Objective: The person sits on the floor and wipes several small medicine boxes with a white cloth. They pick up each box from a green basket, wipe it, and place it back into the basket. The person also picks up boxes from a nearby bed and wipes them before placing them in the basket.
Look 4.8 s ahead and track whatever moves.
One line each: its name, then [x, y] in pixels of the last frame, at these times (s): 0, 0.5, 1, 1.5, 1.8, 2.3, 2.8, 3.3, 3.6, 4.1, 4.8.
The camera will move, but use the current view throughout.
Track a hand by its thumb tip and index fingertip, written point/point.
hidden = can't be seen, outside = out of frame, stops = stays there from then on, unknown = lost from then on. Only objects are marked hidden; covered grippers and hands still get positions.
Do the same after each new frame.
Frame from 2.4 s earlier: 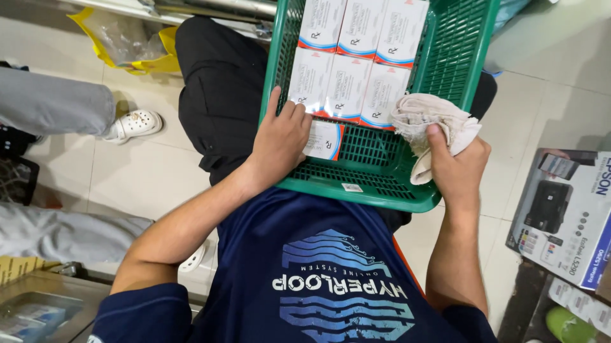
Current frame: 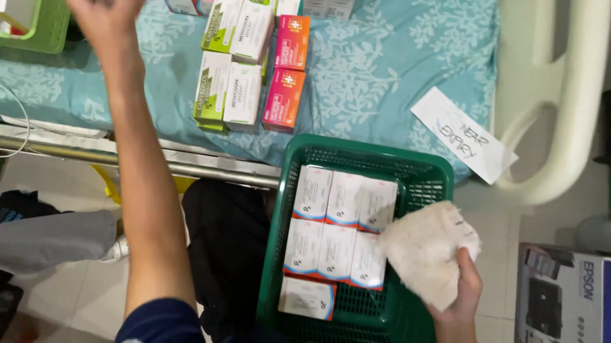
white cloth: [430, 250] [432, 272] [329, 326] [381, 270] [382, 257] [344, 280] [414, 259] [436, 243] [412, 251] [458, 246] [391, 300]
white and orange Rx medicine box: hidden [358, 256] [354, 259] [344, 268] [345, 253] [361, 244] [356, 268] [374, 268] [370, 308] outside [363, 319]
left hand: [148, 11]/outside [342, 294]/[326, 246] [339, 304]/[322, 270] [345, 306]/[324, 252] [338, 289]/[322, 244] [344, 294]/[314, 236] [334, 287]/[337, 263] [363, 312]/[344, 269] [361, 342]/[375, 296] outside/[375, 312] outside/[366, 271]
right hand: [460, 249]/[438, 230] [410, 287]/[427, 253] [335, 338]/[328, 313] [357, 305]/[347, 286] [352, 286]/[374, 251] [343, 291]/[345, 268] [401, 270]/[399, 245] [415, 261]/[419, 228] [409, 265]/[404, 231] [498, 255]/[463, 219] [382, 309]/[392, 276]

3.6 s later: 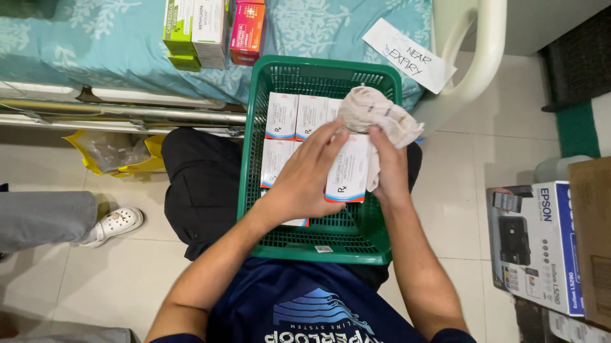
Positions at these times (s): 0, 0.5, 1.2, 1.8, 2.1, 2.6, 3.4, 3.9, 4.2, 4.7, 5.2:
white cloth: [380, 119] [420, 115] [364, 152] [377, 148] [366, 155] [363, 183] [367, 173] [371, 186] [378, 212] [393, 183] [381, 196]
white and orange Rx medicine box: [347, 168] [346, 192] [342, 175] [335, 142] [337, 144] [340, 129] [338, 140] [338, 158] [355, 174] [375, 159] [359, 155]
left hand: [343, 201]/[344, 130] [332, 229]/[345, 143] [338, 211]/[340, 130] [337, 191]/[321, 100] [345, 186]/[320, 105] [355, 180]/[317, 89] [344, 184]/[328, 108] [345, 199]/[337, 118] [344, 225]/[341, 134] [361, 220]/[349, 132] [338, 185]/[330, 135]
right hand: [377, 128]/[373, 107] [451, 109]/[422, 93] [357, 165]/[361, 129] [362, 164]/[368, 130] [358, 161]/[356, 137] [374, 186]/[358, 160] [390, 169]/[363, 147] [363, 180]/[361, 153] [378, 186]/[357, 168] [403, 169]/[377, 152] [408, 162]/[379, 146]

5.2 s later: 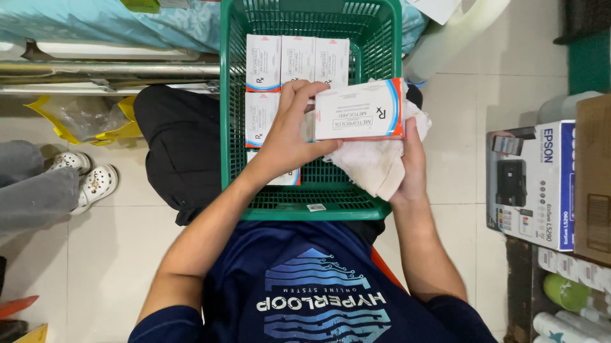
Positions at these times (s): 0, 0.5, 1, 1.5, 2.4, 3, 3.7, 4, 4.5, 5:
white cloth: [382, 157] [356, 142] [397, 119] [436, 125] [421, 123] [400, 129] [401, 130] [402, 129] [373, 145] [394, 124]
white and orange Rx medicine box: [359, 111] [365, 103] [352, 133] [367, 145] [321, 173] [321, 171] [322, 169] [325, 169] [331, 172] [331, 172]
left hand: [336, 146]/[327, 88] [347, 153]/[336, 105] [347, 160]/[335, 112] [337, 174]/[338, 125] [294, 194]/[286, 149] [297, 188]/[299, 154] [298, 184]/[298, 152] [302, 185]/[299, 152] [284, 52]/[276, 45] [200, 84]/[214, 67]
right hand: [414, 119]/[382, 101] [343, 169]/[341, 141] [375, 139]/[398, 104] [441, 128]/[440, 99] [426, 120]/[432, 97] [403, 121]/[402, 99] [403, 120]/[403, 99] [407, 120]/[406, 99] [371, 142]/[395, 96] [422, 104]/[399, 88]

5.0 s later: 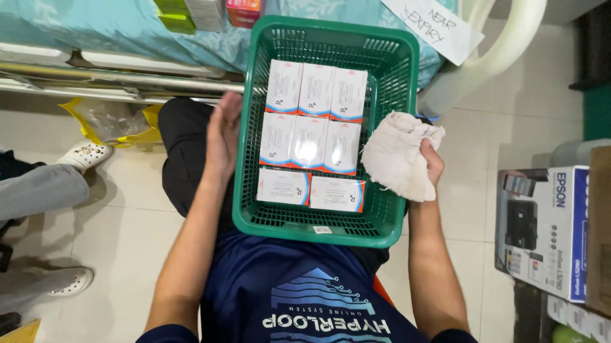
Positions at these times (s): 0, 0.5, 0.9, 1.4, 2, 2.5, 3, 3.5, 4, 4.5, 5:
white cloth: [401, 155] [399, 152] [408, 123] [368, 87] [363, 89] [364, 91] [371, 91] [380, 88] [381, 78] [393, 71] [325, 160]
green plastic basket: [327, 131] [327, 135] [321, 137] [321, 113] [327, 108] [324, 123] [329, 132] [337, 131] [344, 129] [338, 140] [315, 141]
white and orange Rx medicine box: hidden hidden hidden hidden outside outside outside outside outside [186, 67] [320, 120]
left hand: [223, 107]/[238, 93] [253, 116]/[264, 99] [210, 97]/[227, 98] unknown
right hand: [429, 138]/[407, 122] [425, 137]/[404, 121] [416, 104]/[442, 66] [365, 84]/[376, 40] [360, 85]/[371, 44] [361, 86]/[372, 47] [366, 82]/[380, 40] [374, 82]/[388, 39] [376, 69]/[385, 31] [394, 56]/[402, 37] [320, 172]/[343, 135]

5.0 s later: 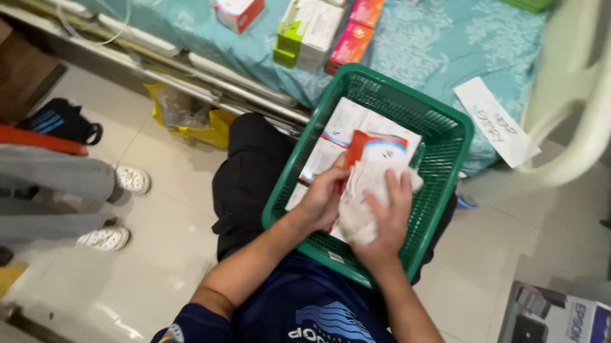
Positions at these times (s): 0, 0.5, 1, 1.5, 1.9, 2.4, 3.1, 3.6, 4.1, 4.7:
white cloth: [372, 198] [379, 176] [343, 169] [341, 201] [342, 182] [329, 205] [391, 198] [386, 193] [382, 182] [384, 192]
white and orange Rx medicine box: [374, 162] [357, 171] [341, 153] [355, 170] [344, 165] [337, 170] [355, 181] [355, 178] [345, 187] [350, 177]
left hand: [348, 168]/[364, 146] [351, 165]/[355, 153] [317, 151]/[323, 133] [333, 169]/[343, 155] [326, 172]/[333, 156] [316, 169]/[333, 158] [343, 180]/[349, 147] [343, 167]/[348, 148] [339, 164]/[365, 167] [329, 148]/[350, 136]
right hand: [363, 208]/[396, 180] [343, 196]/[380, 162] [323, 192]/[353, 152] [336, 216]/[343, 179] [330, 202]/[340, 166] [319, 217]/[338, 185] [367, 194]/[383, 163] [378, 195]/[373, 170] [365, 186]/[391, 157] [365, 190]/[363, 171]

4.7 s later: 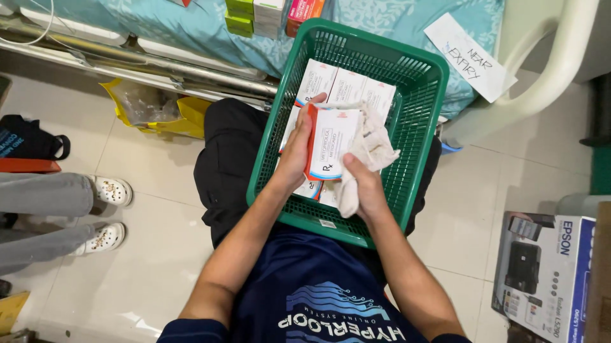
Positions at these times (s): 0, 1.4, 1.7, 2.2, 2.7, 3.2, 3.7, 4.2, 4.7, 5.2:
white cloth: [370, 152] [378, 154] [412, 141] [409, 154] [368, 163] [423, 185] [382, 223] [404, 220] [409, 224] [459, 201]
white and orange Rx medicine box: [333, 142] [348, 143] [373, 145] [366, 154] [347, 155] [350, 133] [361, 178] [374, 177] [365, 206] [385, 176]
left hand: [306, 113]/[327, 98] [347, 138]/[340, 111] [355, 181]/[348, 121] [355, 182]/[344, 123] [354, 172]/[357, 123] [325, 125]/[352, 97] [343, 165]/[363, 133] [355, 175]/[363, 142] [338, 205]/[367, 153] [371, 186]/[380, 146]
right hand: [351, 153]/[346, 134] [367, 151]/[373, 122] [407, 127]/[384, 119] [392, 149]/[379, 128] [371, 178]/[372, 139] [471, 182]/[438, 156] [390, 206]/[383, 185] [385, 213]/[406, 183] [400, 222]/[388, 189] [460, 193]/[464, 176]

